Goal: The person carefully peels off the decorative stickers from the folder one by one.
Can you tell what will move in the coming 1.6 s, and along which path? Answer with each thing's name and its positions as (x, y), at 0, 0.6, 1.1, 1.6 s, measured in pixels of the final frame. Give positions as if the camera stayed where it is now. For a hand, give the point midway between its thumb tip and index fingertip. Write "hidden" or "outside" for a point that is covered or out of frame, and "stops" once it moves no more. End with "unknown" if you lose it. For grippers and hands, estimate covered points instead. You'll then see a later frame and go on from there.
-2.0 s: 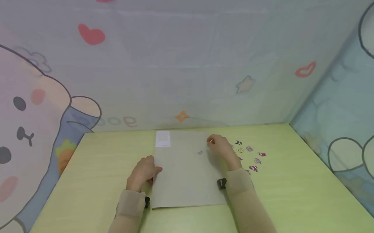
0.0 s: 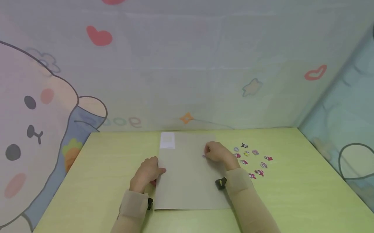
small lilac sticker: (204, 156) (205, 155) (213, 150) (234, 148)
right hand: (210, 151) (211, 150) (217, 146) (236, 145)

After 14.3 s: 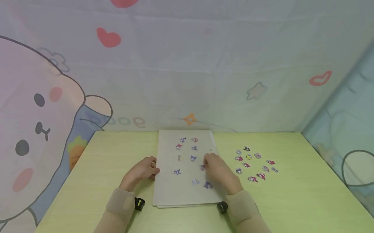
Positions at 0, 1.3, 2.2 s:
shiny purple cartoon sticker: (203, 168) (261, 166) (255, 168)
right hand: (209, 162) (264, 162) (260, 164)

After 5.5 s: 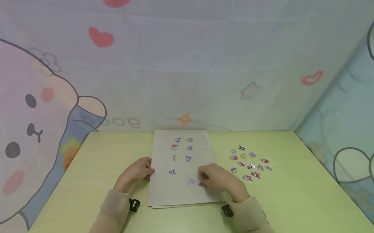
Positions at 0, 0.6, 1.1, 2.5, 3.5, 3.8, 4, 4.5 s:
dark purple cartoon sticker: (202, 184) (234, 157) (276, 163) (282, 180) stops
right hand: (206, 175) (236, 153) (276, 160) (285, 169) (202, 166) (196, 174) stops

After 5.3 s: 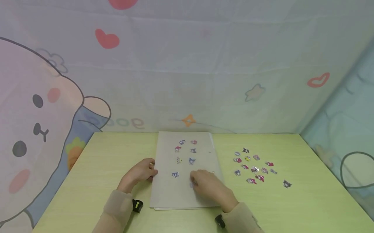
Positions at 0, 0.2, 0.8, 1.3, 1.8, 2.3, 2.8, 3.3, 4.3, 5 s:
pale lavender cartoon sticker: (192, 184) (192, 185) (192, 185) (192, 184) (196, 180) (221, 164) (226, 167) (229, 170) hidden (230, 171)
right hand: (197, 179) (197, 178) (197, 175) (197, 176) (202, 172) (227, 158) (231, 162) (232, 164) (218, 158) (189, 163)

